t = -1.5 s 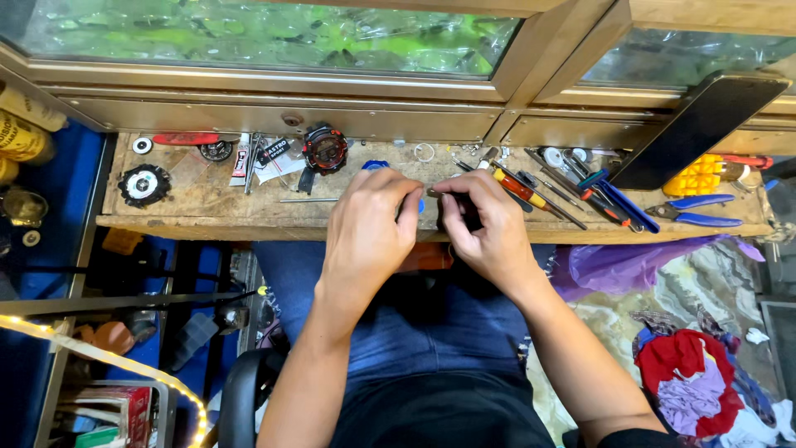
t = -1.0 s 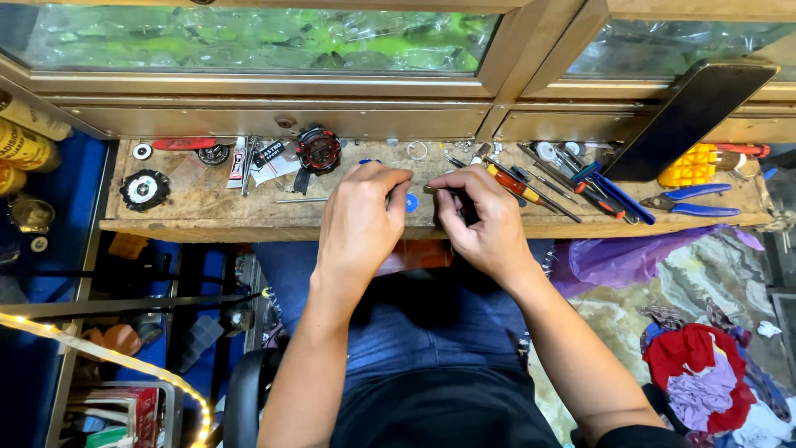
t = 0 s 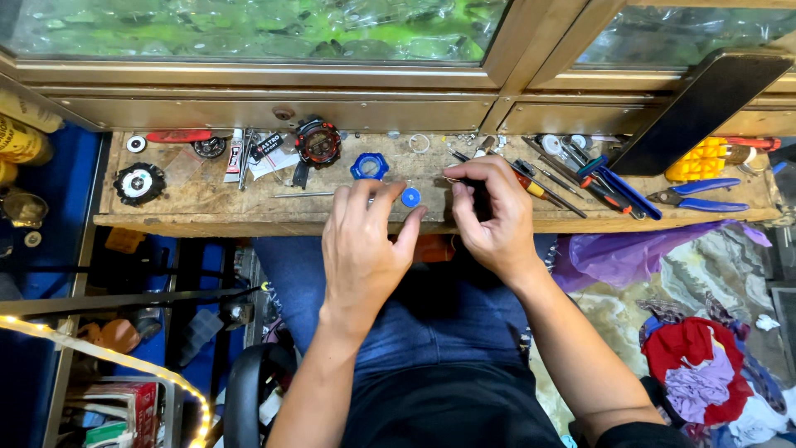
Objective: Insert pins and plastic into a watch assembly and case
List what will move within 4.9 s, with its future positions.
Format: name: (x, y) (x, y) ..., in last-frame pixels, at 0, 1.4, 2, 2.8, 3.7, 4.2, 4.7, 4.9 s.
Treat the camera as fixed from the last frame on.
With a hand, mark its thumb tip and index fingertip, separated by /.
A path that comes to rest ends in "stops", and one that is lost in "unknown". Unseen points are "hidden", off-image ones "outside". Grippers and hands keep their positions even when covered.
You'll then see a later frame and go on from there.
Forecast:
small blue watch dial: (410, 197) hidden (395, 198) (420, 192) (429, 191) (431, 192) (438, 199) (437, 201)
small dark watch movement: (450, 178) (423, 191) (465, 183) (440, 190) (434, 193) (433, 191) (438, 199) (439, 200)
left hand: (423, 209)/(403, 189) (416, 196)/(423, 201) (384, 199)/(395, 204) (412, 200)/(419, 195) (416, 201)/(422, 192) (418, 201)/(423, 194) (426, 205)/(428, 194) (429, 206)/(431, 201)
right hand: (458, 182)/(448, 170) (425, 201)/(425, 188) (463, 191)/(467, 174) (438, 200)/(441, 180) (436, 202)/(445, 182) (436, 201)/(444, 184) (437, 204)/(451, 189) (434, 207)/(447, 194)

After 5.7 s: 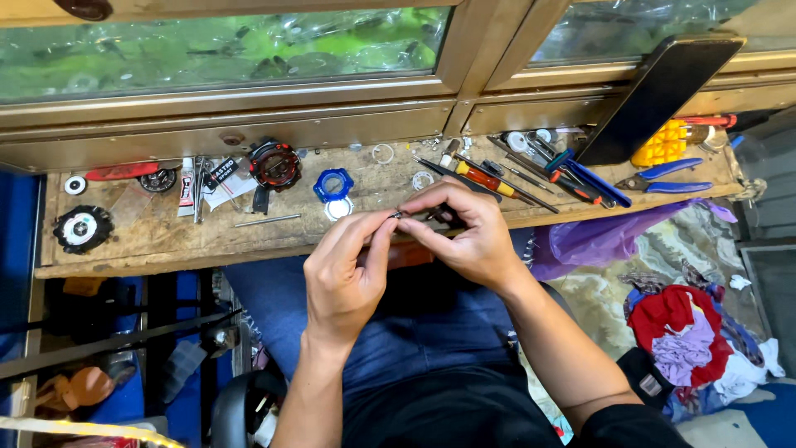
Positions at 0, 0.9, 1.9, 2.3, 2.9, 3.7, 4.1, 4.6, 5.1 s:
small blue watch dial: (397, 214) (379, 212) (384, 218) (367, 217) stops
black tweezers: (460, 179) (460, 179) (460, 179) (457, 179) (458, 178) (420, 197) (420, 203) (414, 201) (407, 198)
left hand: (389, 220)/(395, 213) (369, 224)/(379, 219) (379, 222)/(380, 216) (371, 222)/(364, 194) (375, 225)/(367, 190) (363, 221)/(353, 192) (362, 222)/(351, 196) (362, 225)/(358, 203) (364, 232)/(363, 204)
right hand: (400, 222)/(405, 209) (502, 172)/(481, 154) (496, 166)/(492, 159) (440, 182)/(440, 175) (438, 182)/(444, 175) (417, 200)/(402, 186) (411, 212)/(398, 204) (407, 210)/(395, 204) (403, 204)/(389, 192)

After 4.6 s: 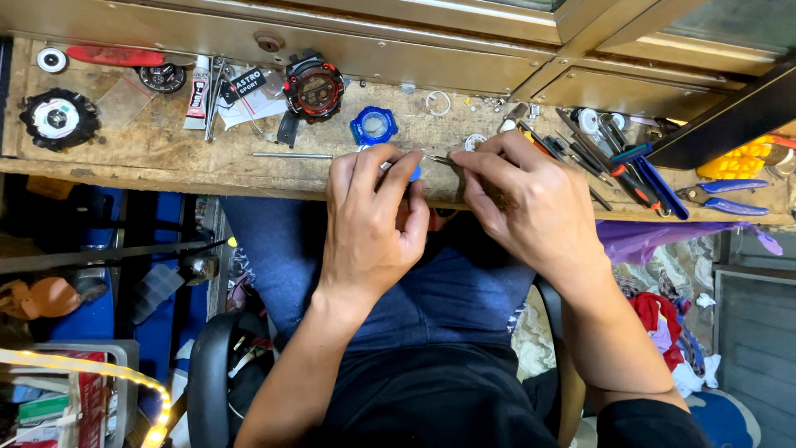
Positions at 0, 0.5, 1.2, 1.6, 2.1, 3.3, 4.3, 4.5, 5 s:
black tweezers: (458, 164) (453, 160) (446, 148) (451, 151) (453, 151) (447, 160) stops
left hand: (415, 183)/(418, 156) (415, 191)/(423, 158) (416, 190)/(425, 156) (418, 190)/(424, 159) (425, 184)/(428, 157) (429, 171)/(432, 156) (420, 173)/(432, 155) stops
right hand: (468, 175)/(454, 166) (468, 167)/(455, 150) (468, 152)/(472, 153) (470, 159)/(457, 147) (473, 161)/(456, 142) (472, 179)/(450, 160) (480, 179)/(467, 165) (475, 179)/(460, 163) (472, 180)/(456, 163)

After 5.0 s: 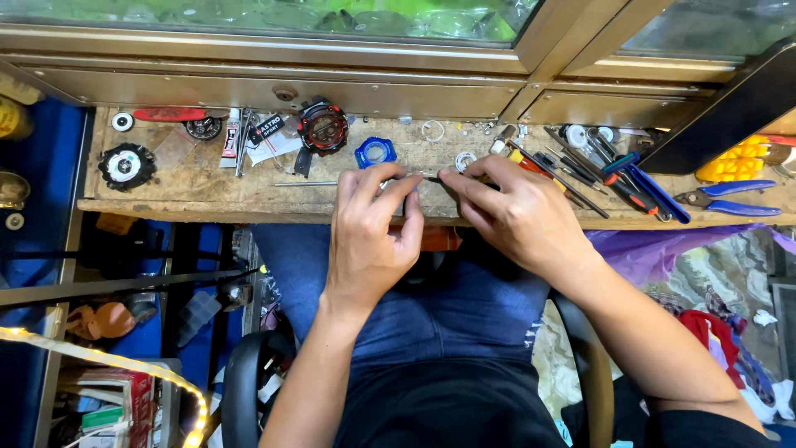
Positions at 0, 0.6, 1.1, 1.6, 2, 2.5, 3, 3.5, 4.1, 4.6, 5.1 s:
black tweezers: (439, 180) (463, 180) (472, 177) (463, 184) (456, 189) (449, 192) (449, 192) (451, 191) (424, 191) (415, 191) (415, 191)
left hand: (413, 192)/(421, 177) (415, 195)/(413, 163) (408, 196)/(405, 175) stops
right hand: (465, 196)/(449, 181) (467, 181)/(451, 176) (461, 177)/(450, 173) (453, 183)/(439, 178) (441, 189)/(425, 179) (440, 193)/(428, 187) (440, 193)/(429, 187) (440, 194)/(428, 186) (439, 201)/(425, 190) stops

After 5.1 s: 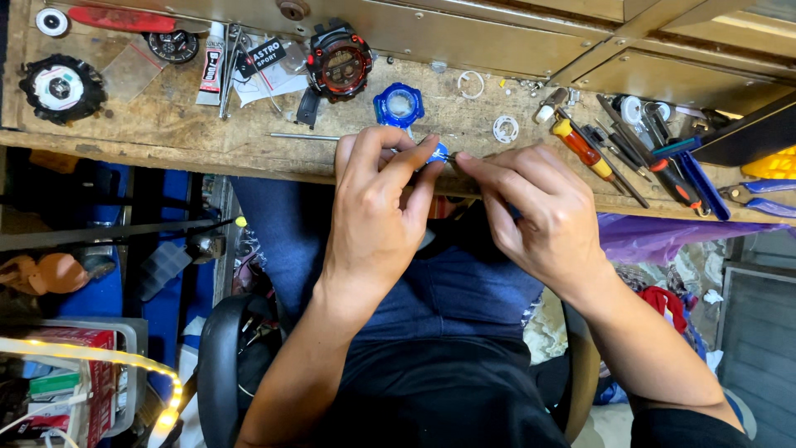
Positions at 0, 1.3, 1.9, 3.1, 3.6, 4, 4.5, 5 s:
black tweezers: (454, 161) (454, 160) (453, 160) (455, 159) (457, 159) (592, 151) (562, 159) (497, 147)
right hand: (484, 173)/(462, 160) (485, 175)/(462, 160) (491, 176)/(459, 159) (487, 173)/(464, 160) (492, 171)/(467, 156) (573, 146)/(586, 124) (540, 161)/(540, 136) (500, 149)/(494, 146)

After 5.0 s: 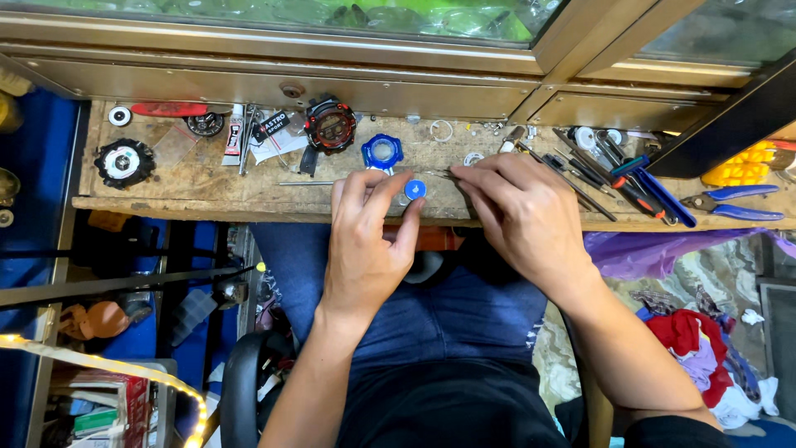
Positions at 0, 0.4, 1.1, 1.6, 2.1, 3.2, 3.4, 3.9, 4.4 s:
black tweezers: (460, 178) (468, 180) (449, 173) (442, 172) (442, 172) (452, 175) (466, 172) (498, 204) (508, 204)
tiny metal watch hand pin: (429, 172) (429, 172) (429, 172) (431, 171) (432, 171) (439, 173) (439, 172) (454, 188) (465, 190)
left hand: (419, 198)/(411, 174) (418, 199)/(409, 177) (416, 198)/(408, 180) (416, 200)/(421, 170) (415, 203)/(423, 169) (428, 172)/(430, 168) (430, 169)/(430, 168) (445, 197)/(445, 182) (459, 199)/(455, 185)
right hand: (462, 180)/(458, 177) (470, 181)/(465, 170) (459, 179)/(452, 176) (459, 178)/(451, 178) (461, 177)/(454, 177) (466, 178)/(460, 172) (468, 178)/(463, 171) (473, 201)/(472, 183) (477, 199)/(475, 186)

